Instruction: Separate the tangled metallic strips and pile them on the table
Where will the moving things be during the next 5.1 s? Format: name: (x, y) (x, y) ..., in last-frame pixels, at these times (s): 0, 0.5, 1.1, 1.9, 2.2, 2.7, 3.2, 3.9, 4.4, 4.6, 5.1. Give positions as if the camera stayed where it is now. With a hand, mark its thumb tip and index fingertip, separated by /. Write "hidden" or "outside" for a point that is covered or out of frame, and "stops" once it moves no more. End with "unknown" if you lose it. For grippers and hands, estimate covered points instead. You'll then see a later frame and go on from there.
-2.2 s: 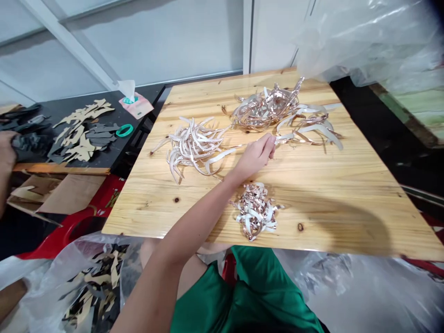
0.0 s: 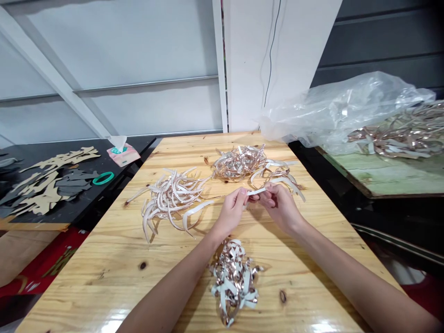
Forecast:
white and rose-gold metallic strip: (255, 192) (248, 193) (250, 200) (250, 200) (253, 201) (254, 195) (242, 198) (235, 206) (238, 201) stops
left hand: (247, 189)/(245, 205) (242, 188)/(241, 203) (250, 193)/(251, 207) (255, 197)/(256, 212) (254, 194)/(254, 209) (251, 190)/(253, 201) (243, 193)/(251, 202) (249, 192)/(253, 208) (249, 189)/(248, 203) (246, 189)/(249, 204) (256, 197)/(258, 208)
right hand: (265, 188)/(273, 200) (258, 187)/(261, 199) (257, 197)/(262, 208) (262, 194)/(271, 203) (269, 186)/(278, 199) (285, 179)/(294, 191) (251, 193)/(258, 199) (258, 195)/(266, 207) (270, 186)/(280, 198) (271, 189)/(281, 201) (266, 194)/(275, 205)

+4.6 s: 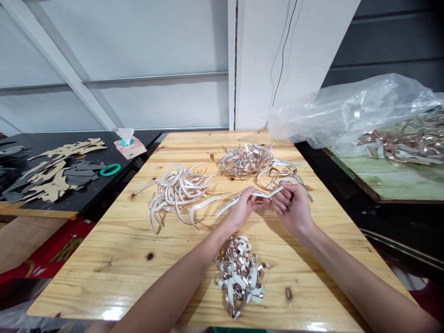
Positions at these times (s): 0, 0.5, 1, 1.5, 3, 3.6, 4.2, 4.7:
white and rose-gold metallic strip: (246, 196) (246, 196) (246, 201) (246, 203) (232, 184) (232, 182) (229, 187) (228, 193)
left hand: (255, 186)/(257, 201) (265, 194)/(266, 205) (271, 199)/(272, 214) (271, 202)/(270, 217) (252, 190)/(251, 201) (252, 192)/(250, 204) (258, 191)/(255, 204) (257, 191)/(256, 201)
right hand: (281, 187)/(290, 199) (275, 192)/(284, 203) (294, 180)/(305, 193) (313, 175)/(322, 186) (257, 203)/(252, 206) (258, 202)/(261, 210) (260, 199)/(259, 208) (261, 197)/(257, 204)

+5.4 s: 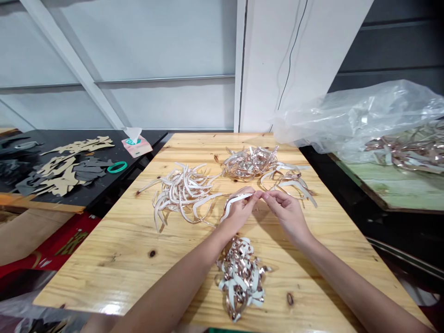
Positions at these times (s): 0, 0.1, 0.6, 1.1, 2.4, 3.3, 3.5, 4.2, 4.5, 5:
white and rose-gold metallic strip: (234, 199) (235, 200) (237, 197) (237, 202) (248, 193) (260, 185) (263, 186) (256, 183) (256, 182) (261, 185)
left hand: (261, 192)/(256, 204) (262, 193)/(257, 205) (263, 192)/(260, 205) (261, 192)/(257, 205) (260, 192)/(249, 204) (261, 198)/(258, 210) (262, 202)/(259, 211) (258, 191)/(254, 205) (259, 190)/(256, 205) (256, 196)/(255, 210)
right hand: (263, 196)/(261, 196) (264, 197)/(263, 196) (265, 201)/(267, 205) (261, 196)/(261, 201) (258, 206)/(254, 210) (264, 207)/(265, 213) (265, 211)/(267, 218) (266, 204)/(260, 201) (263, 205)/(260, 199) (262, 206)/(258, 201)

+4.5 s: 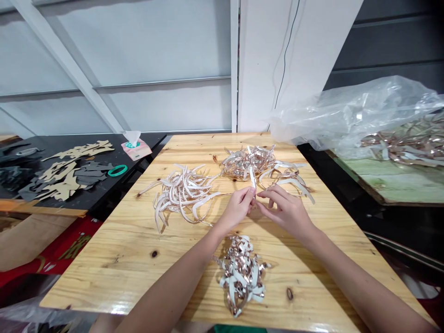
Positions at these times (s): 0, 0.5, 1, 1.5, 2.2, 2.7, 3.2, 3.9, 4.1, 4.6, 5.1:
white and rose-gold metallic strip: (253, 180) (259, 184) (255, 183) (254, 182) (260, 185) (264, 188) (266, 189) (182, 167) (183, 183) hidden hidden
peeled shiny film strip: hidden hidden hidden hidden (276, 200) (278, 204) (277, 196) (237, 248) (239, 244) (257, 225) hidden
left hand: (257, 189)/(255, 204) (254, 194)/(254, 208) (256, 190)/(260, 202) (258, 190)/(258, 204) (260, 195)/(258, 205) (265, 197)/(263, 206) (265, 199)/(265, 208) (186, 175)/(194, 173) (188, 176)/(199, 180) (247, 192)/(245, 200) (251, 193)/(249, 201)
right hand: (261, 203)/(258, 197) (261, 204)/(257, 199) (261, 205)/(261, 200) (263, 201)/(260, 200) (263, 199)/(261, 202) (268, 196)/(269, 201) (273, 189)/(274, 195) (245, 249)/(239, 248) (245, 261)/(237, 264) (249, 228)/(247, 220) (227, 283)/(206, 270)

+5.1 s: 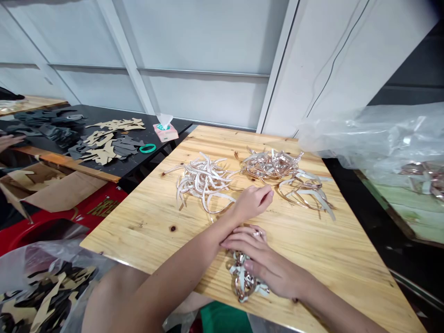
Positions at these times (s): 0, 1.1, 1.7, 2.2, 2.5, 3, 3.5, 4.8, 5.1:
white and rose-gold metallic strip: hidden hidden (277, 200) (271, 199) (266, 199) (273, 218) (282, 215) (286, 199) (284, 201)
left hand: (272, 193)/(268, 201) (244, 177)/(242, 180) (275, 190)/(280, 189) (275, 195)/(263, 203) (272, 194)/(261, 204) (285, 207)/(280, 210) (281, 201)/(275, 211) (279, 191)/(284, 200) (279, 193)/(279, 202)
right hand: (242, 266)/(223, 250) (266, 189)/(267, 183) (278, 195)/(276, 202) (298, 192)/(296, 187) (297, 191)/(293, 189) (281, 200)/(279, 201) (280, 201)/(283, 207) (302, 197)/(303, 200) (292, 194)/(287, 206)

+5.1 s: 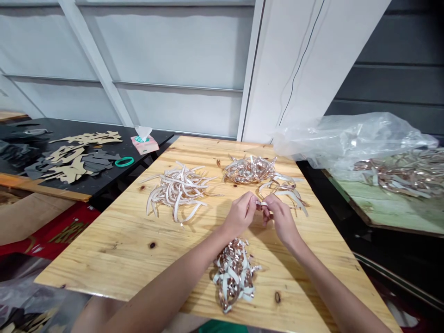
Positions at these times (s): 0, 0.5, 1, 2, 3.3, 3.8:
white and rose-gold metallic strip: (262, 204) (263, 207) (266, 205) (267, 206) (246, 210) (246, 211)
left hand: (256, 198)/(257, 206) (261, 200)/(261, 215) (256, 196)/(259, 215) (264, 199)/(257, 214) (259, 199)/(258, 214) (261, 199)/(264, 213)
right hand: (267, 197)/(265, 209) (267, 206)/(272, 220) (284, 202)/(292, 213) (296, 195)/(302, 206) (260, 207)/(265, 221) (273, 201)/(279, 212)

